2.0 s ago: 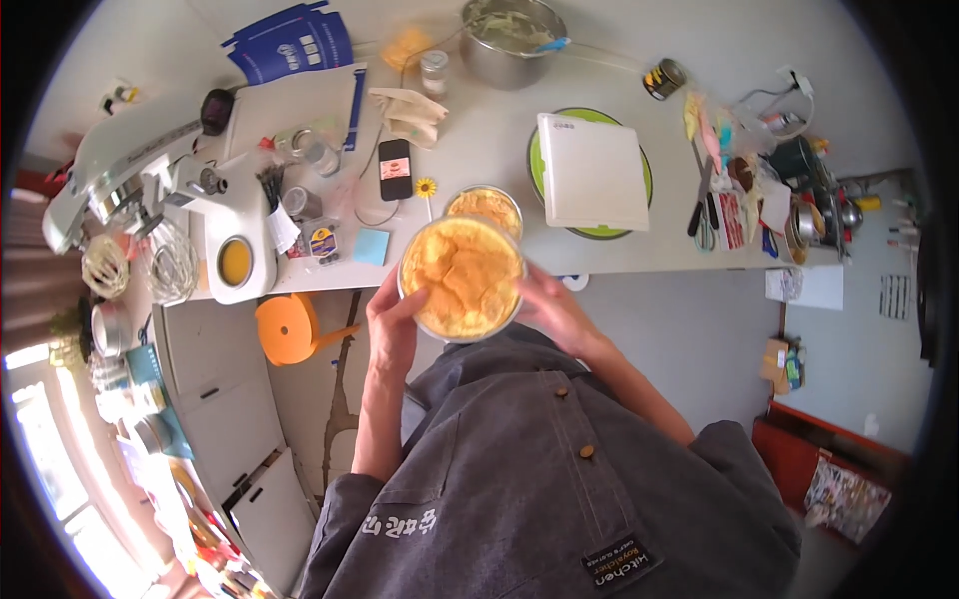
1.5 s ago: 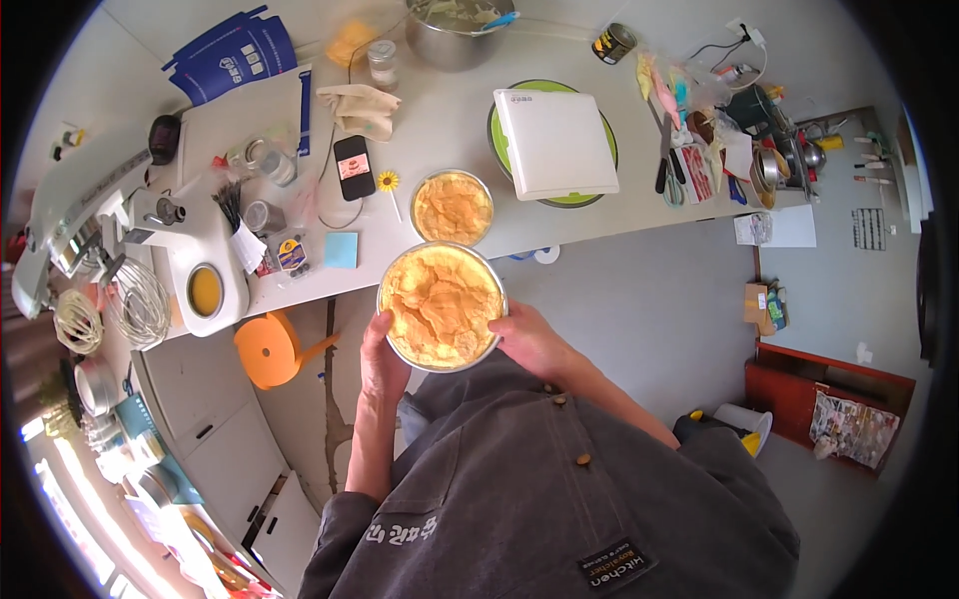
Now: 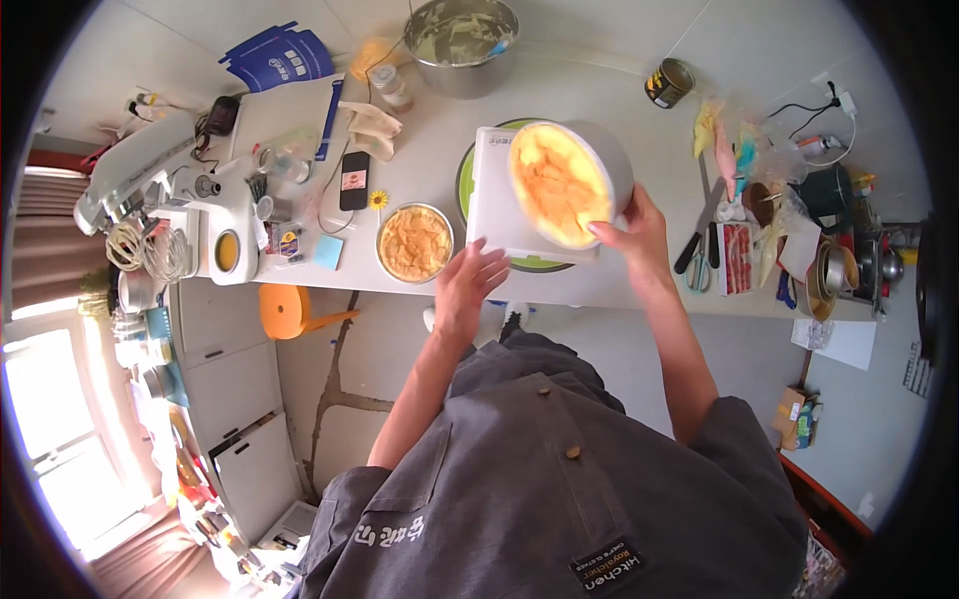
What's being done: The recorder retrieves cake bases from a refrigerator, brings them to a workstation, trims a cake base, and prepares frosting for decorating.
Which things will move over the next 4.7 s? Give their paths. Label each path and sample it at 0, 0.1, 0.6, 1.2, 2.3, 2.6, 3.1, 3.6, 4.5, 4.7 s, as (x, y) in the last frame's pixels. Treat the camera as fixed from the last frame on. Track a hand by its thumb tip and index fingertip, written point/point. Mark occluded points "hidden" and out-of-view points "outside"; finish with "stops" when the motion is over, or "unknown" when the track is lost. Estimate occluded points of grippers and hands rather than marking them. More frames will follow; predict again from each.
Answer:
round metal cake tin: (572, 184) (579, 158) (554, 182) (555, 174) stops
metal tin with sponge cake: (415, 243) (415, 243) (429, 238) (394, 272) (147, 393) (146, 387) (141, 383) hidden hidden hidden
left hand: (474, 249)/(485, 244) (464, 263)/(473, 265) (427, 261)/(433, 270) (397, 287)/(402, 292) (160, 404)/(162, 403) (156, 401)/(159, 394) (214, 389)/(217, 390) (281, 337)/(285, 338) (490, 205)/(482, 185) (514, 207)/(488, 187)
right hand: (593, 228)/(604, 185) (591, 209)/(612, 161) (566, 229)/(564, 198) (447, 320)/(429, 306) (360, 331)/(365, 316) (338, 359)/(346, 346) (329, 425)/(335, 415) (418, 472)/(420, 468) (475, 469)/(476, 466) (545, 465)/(546, 458)

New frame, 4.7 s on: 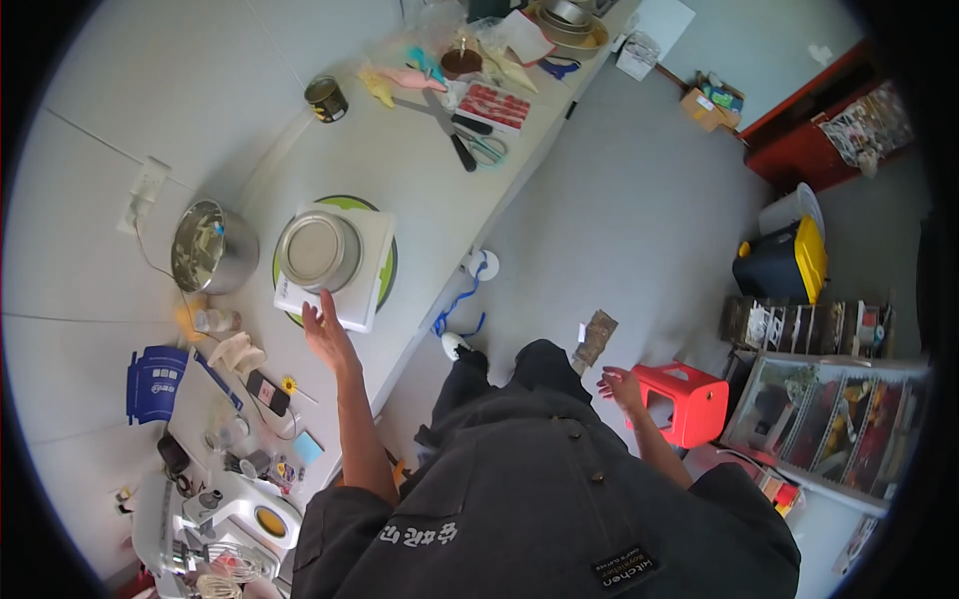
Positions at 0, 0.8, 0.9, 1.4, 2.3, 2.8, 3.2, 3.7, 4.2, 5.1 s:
round metal cake tin: (318, 250) (299, 271) (299, 271) (301, 268) (331, 289) (340, 318) (335, 294) (340, 277) (328, 276) (312, 258)
round sponge cake: hidden hidden hidden hidden (339, 287) (353, 313) (347, 293) (338, 274) (330, 276) (316, 249)
left hand: (325, 294)/(311, 303) (281, 289)/(290, 316) (281, 290)/(291, 317) (286, 292)/(290, 305) (357, 362)/(318, 352) (291, 368)/(303, 329) (279, 337)/(287, 315) (343, 246)/(292, 243) (361, 255)/(323, 226) (320, 240)/(297, 263)
right hand: (605, 375)/(601, 371) (663, 271)/(658, 269) (661, 270)/(656, 269) (639, 298)/(634, 297) (351, 258)/(341, 248) (374, 254)/(362, 276) (377, 234)/(351, 263) (361, 217)/(339, 237) (346, 223)/(327, 225) (343, 239)/(325, 208)

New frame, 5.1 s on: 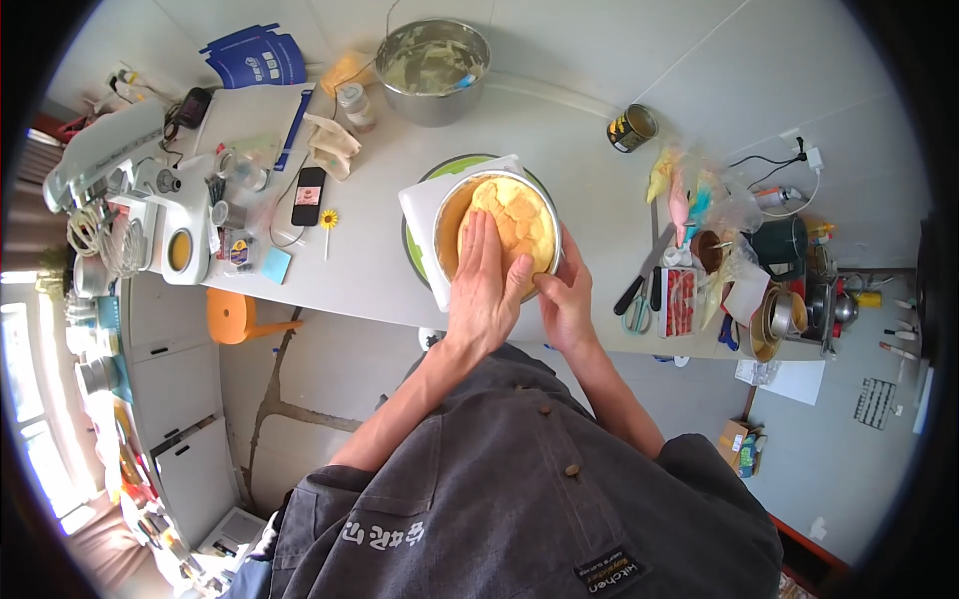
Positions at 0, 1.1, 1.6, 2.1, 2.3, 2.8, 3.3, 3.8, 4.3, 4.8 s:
round metal cake tin: (496, 237) (616, 215) (578, 286) (590, 292) stops
round sponge cake: (505, 232) (494, 221) (494, 221) (476, 212) (478, 210) (470, 223) (477, 232) (483, 235) (500, 233) (492, 219)
round metal tin base plate: hidden (496, 215) (496, 215) (486, 207) (489, 208) (472, 217) (481, 218) (485, 231) (497, 226) (493, 215)
left hand: (527, 256)/(481, 218) (431, 234)/(433, 221) (430, 240)/(431, 226) (435, 146)/(445, 141) (412, 155)/(433, 148) (417, 164)/(425, 154) (415, 200)/(440, 185) (462, 161)/(480, 166) (420, 180)/(447, 170) (457, 155)/(473, 152)
right hand: (536, 277)/(550, 220) (584, 239)/(642, 208) (608, 310)/(605, 307) (493, 231)/(512, 203) (497, 229)/(521, 198) (507, 237)/(515, 207) (501, 208)/(513, 193) (497, 256)/(523, 227) (515, 237)/(540, 204) (496, 248)/(529, 222)

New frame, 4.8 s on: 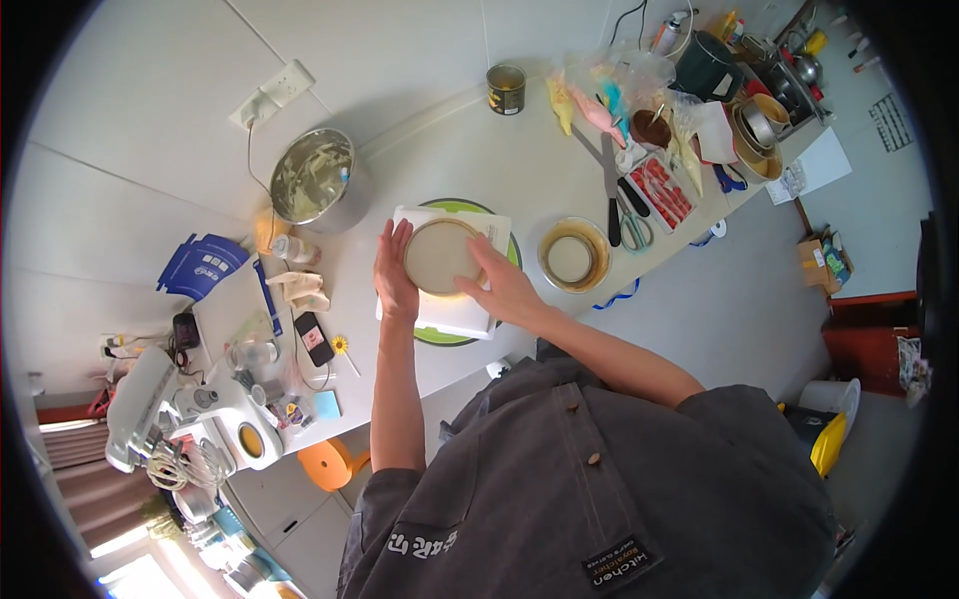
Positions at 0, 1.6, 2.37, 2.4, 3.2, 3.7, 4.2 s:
round metal cake tin: (574, 255) (574, 255) (574, 255) (574, 255) (661, 336) (716, 337) (809, 176)
round metal tin base plate: (444, 256) (540, 326) (570, 236) (570, 236) (657, 341) (711, 339) (801, 177)
left hand: (379, 237)/(394, 221) (523, 352)/(526, 326) (552, 289)/(534, 285) (552, 298)/(530, 292) (612, 312)/(611, 294) (553, 303)/(554, 299) (545, 340)/(549, 338)
right hand: (462, 281)/(474, 240) (589, 345)/(587, 342) (612, 269)/(601, 274) (610, 266)/(599, 270) (672, 360)/(664, 369) (710, 366)/(700, 368) (799, 203)/(793, 201)

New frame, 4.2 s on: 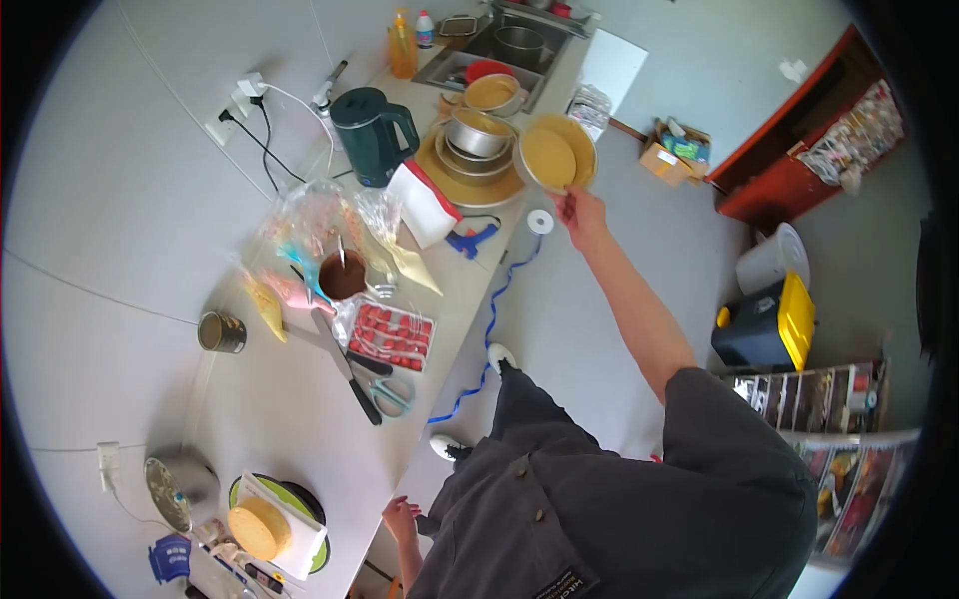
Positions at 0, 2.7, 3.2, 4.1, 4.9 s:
round metal cake tin: (554, 153) hidden hidden (437, 171) (437, 171)
beige wiping cloth: (232, 552) (232, 552) (234, 531) (408, 463) (266, 355)
right hand: (569, 185)/(561, 189) outside (241, 531)/(228, 531) (411, 471)/(393, 454) (279, 361)/(261, 359)

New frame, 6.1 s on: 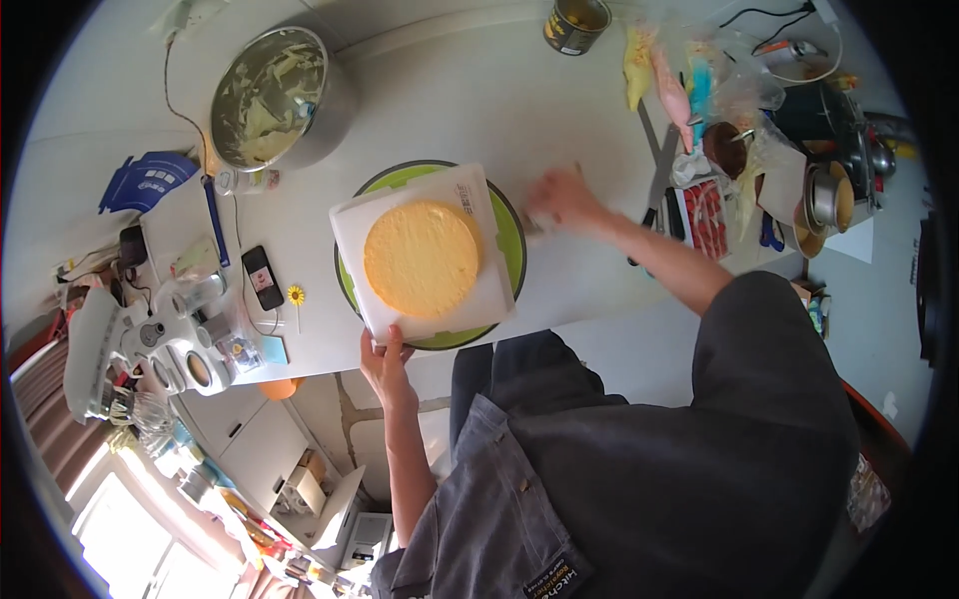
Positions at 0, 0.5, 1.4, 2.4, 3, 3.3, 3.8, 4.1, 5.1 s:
round sponge cake: (424, 258) (424, 258) (424, 258) (424, 258) (417, 252) (391, 266) (401, 273) (409, 273) (410, 268)
beige wiping cloth: (542, 214) (614, 333) (332, 310) (283, 222) (281, 245) stops
left hand: (393, 325)/(382, 320) (418, 336)/(405, 319) (339, 324)/(316, 303) (292, 235)/(281, 217) (338, 243)/(361, 230) (296, 283)/(309, 256) (371, 292)/(362, 273) (383, 287)/(374, 269) (383, 283)/(363, 273)
right hand: (546, 217)/(539, 216) (621, 335)/(613, 322) (590, 370)/(593, 351) (607, 413)/(612, 397) (466, 225)/(466, 197) (448, 242)/(422, 201) (476, 254)/(452, 217) (492, 260)/(475, 227) (649, 245)/(660, 236)

